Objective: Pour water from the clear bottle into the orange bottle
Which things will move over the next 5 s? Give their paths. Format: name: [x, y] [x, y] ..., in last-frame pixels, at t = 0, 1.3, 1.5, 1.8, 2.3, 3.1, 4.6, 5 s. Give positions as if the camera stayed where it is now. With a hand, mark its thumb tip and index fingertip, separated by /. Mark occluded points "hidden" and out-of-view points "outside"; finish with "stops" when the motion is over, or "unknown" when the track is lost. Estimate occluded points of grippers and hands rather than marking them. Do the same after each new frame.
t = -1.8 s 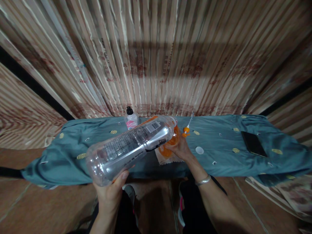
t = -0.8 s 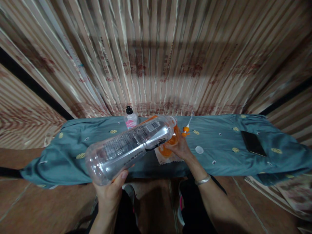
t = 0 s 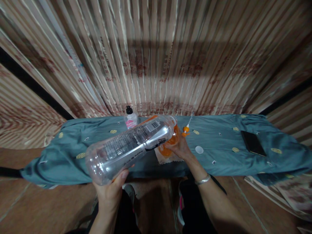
left hand: [124, 166]/[106, 151] [126, 166]/[107, 150] [126, 165]/[109, 150] [126, 165]/[109, 151] [126, 166]/[112, 155] [124, 167]/[112, 156] [124, 171]/[109, 159] [123, 172]/[108, 159]
right hand: [163, 142]/[169, 123] [166, 143]/[175, 121] [168, 141]/[175, 121] [164, 143]/[173, 121] [163, 142]/[170, 123] stops

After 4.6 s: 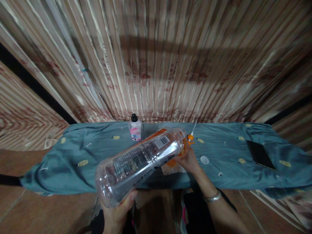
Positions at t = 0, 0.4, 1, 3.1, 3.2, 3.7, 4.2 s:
left hand: [130, 186]/[114, 170] [129, 186]/[113, 169] [132, 185]/[121, 177] unknown

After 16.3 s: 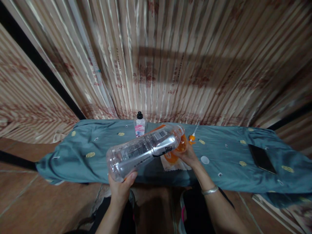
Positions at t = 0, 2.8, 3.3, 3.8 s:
right hand: [170, 147]/[173, 133] [174, 144]/[180, 127] stops

